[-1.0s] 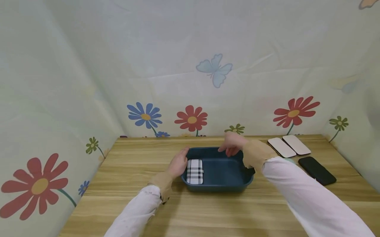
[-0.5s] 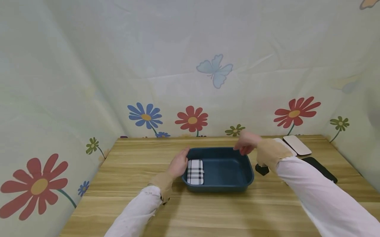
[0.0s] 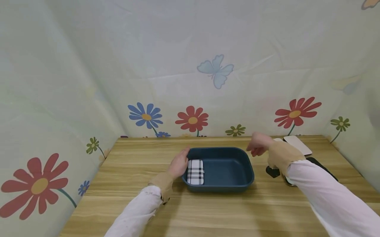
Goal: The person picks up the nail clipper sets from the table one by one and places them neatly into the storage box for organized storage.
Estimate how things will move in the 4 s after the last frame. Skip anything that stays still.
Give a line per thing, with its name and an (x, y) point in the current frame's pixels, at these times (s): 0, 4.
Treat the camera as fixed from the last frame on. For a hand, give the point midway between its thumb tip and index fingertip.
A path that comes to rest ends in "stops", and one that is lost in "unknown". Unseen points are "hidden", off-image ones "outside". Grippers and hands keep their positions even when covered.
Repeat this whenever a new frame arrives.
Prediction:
mint green nail clipper case: (290, 182) (290, 172)
right hand: (249, 150) (291, 166)

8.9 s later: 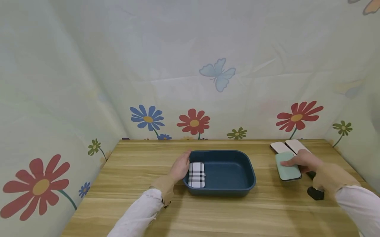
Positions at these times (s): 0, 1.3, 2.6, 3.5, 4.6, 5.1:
mint green nail clipper case: hidden (263, 155) (234, 154) (224, 158) (216, 166) (216, 169)

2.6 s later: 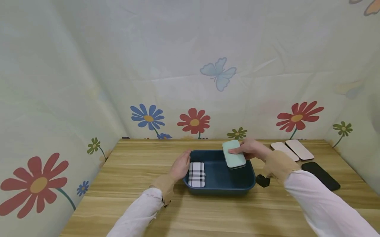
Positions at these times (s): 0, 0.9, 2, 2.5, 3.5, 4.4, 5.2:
mint green nail clipper case: (234, 154) (224, 158) (217, 166) (216, 168) (215, 171) stops
right hand: (233, 151) (225, 154) (219, 161) (219, 163) (218, 166) stops

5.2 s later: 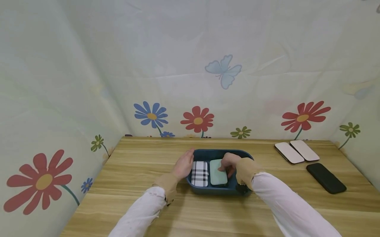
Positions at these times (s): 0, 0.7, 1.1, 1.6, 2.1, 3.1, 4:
right hand: (223, 168) (224, 168) (224, 168) (223, 167) (224, 166) (226, 161) (250, 153)

